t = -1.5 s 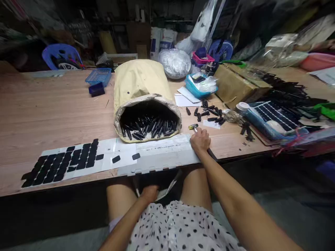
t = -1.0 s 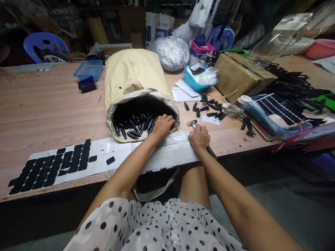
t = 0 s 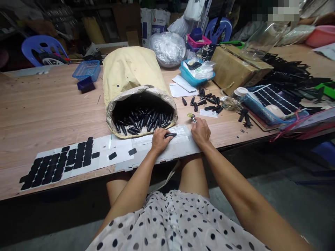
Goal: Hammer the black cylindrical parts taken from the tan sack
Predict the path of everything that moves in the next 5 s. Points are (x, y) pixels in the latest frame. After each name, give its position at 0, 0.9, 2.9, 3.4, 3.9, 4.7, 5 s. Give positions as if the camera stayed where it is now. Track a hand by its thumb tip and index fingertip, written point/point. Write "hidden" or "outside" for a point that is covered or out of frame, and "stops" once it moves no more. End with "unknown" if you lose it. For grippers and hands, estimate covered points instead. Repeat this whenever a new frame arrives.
small yellow-tipped hammer: (194, 120) (177, 136) (188, 122) stops
right hand: (195, 124)/(192, 119) (179, 139)/(174, 133) (189, 125)/(189, 121) stops

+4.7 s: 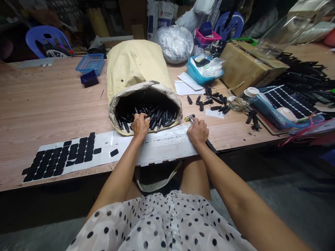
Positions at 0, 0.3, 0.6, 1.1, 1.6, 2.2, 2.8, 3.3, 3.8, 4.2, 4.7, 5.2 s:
small yellow-tipped hammer: (192, 121) (192, 120) (191, 120) (184, 131) (180, 134) (191, 119) (190, 119) (190, 120) (189, 119) (189, 119) (191, 119) (181, 134)
left hand: (148, 118)/(148, 117) (171, 135)/(173, 134) (172, 136)/(174, 131) (172, 136)/(174, 132) (172, 136)/(173, 133) (173, 134)/(173, 133) (159, 171)/(161, 168) (166, 185)/(167, 181) (167, 126)/(167, 126) (172, 132)/(173, 130) stops
right hand: (193, 125)/(193, 120) (193, 124)/(193, 120) (192, 124)/(192, 120) (187, 135)/(181, 128) (183, 137)/(179, 130) (191, 123)/(190, 118) (191, 123)/(191, 119) (191, 123)/(191, 119) (190, 123)/(190, 118) (189, 123)/(189, 119) (192, 124)/(190, 118) (184, 136)/(179, 129)

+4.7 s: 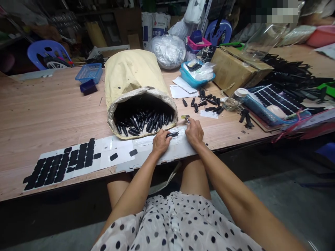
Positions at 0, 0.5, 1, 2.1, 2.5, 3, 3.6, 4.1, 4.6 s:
small yellow-tipped hammer: (188, 121) (179, 136) (187, 129) (189, 122) stops
right hand: (189, 126)/(187, 120) (182, 138)/(177, 131) (187, 132)/(184, 126) (189, 125)/(190, 122) stops

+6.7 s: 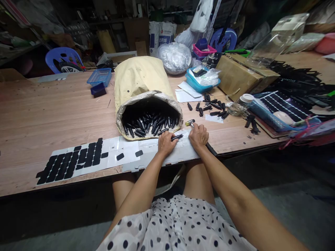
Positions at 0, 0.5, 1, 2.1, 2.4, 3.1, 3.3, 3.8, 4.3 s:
black cylindrical part: hidden hidden hidden hidden hidden hidden hidden (174, 137) (167, 145)
left hand: (175, 140)/(175, 139) (174, 139)/(174, 139) (175, 140)/(174, 140) (159, 164)/(161, 162) (165, 171)/(167, 171) (176, 121)/(174, 121) (176, 123)/(175, 121) (176, 141)/(174, 137) (168, 147)/(168, 144)

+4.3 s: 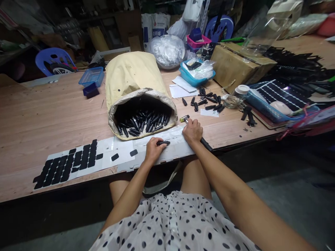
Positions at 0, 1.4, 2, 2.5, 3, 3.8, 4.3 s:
small yellow-tipped hammer: (186, 121) (183, 136) (178, 141) (184, 137) (182, 138) (191, 132) (190, 133)
black cylindrical part: (163, 143) (169, 140) (168, 140) (170, 139) stops
left hand: (164, 145)/(164, 142) (168, 142)/(170, 139) (168, 142)/(171, 139) (169, 140)/(171, 139) (170, 142)/(171, 139) (167, 139)/(171, 140) (169, 141)/(170, 139)
right hand: (187, 125)/(188, 121) (185, 138)/(180, 130) (181, 144)/(175, 136) (186, 141)/(180, 133) (184, 142)/(177, 134) (192, 134)/(188, 128) (191, 137)/(187, 131)

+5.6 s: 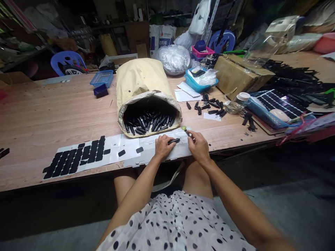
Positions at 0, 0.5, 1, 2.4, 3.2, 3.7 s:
small yellow-tipped hammer: (188, 134) (192, 125) (193, 126) (192, 126) (182, 136) (183, 132)
black cylindrical part: (174, 141) (178, 147) hidden hidden hidden hidden
left hand: (173, 143)/(174, 140) (177, 152)/(179, 150) (159, 169)/(160, 168) (172, 137)/(173, 135) (173, 138)/(175, 135) (173, 138)/(172, 130)
right hand: (190, 137)/(185, 131) (193, 131)/(193, 126) (193, 131)/(194, 126) (193, 130)/(192, 126) (185, 139)/(179, 133) (186, 136)/(181, 130)

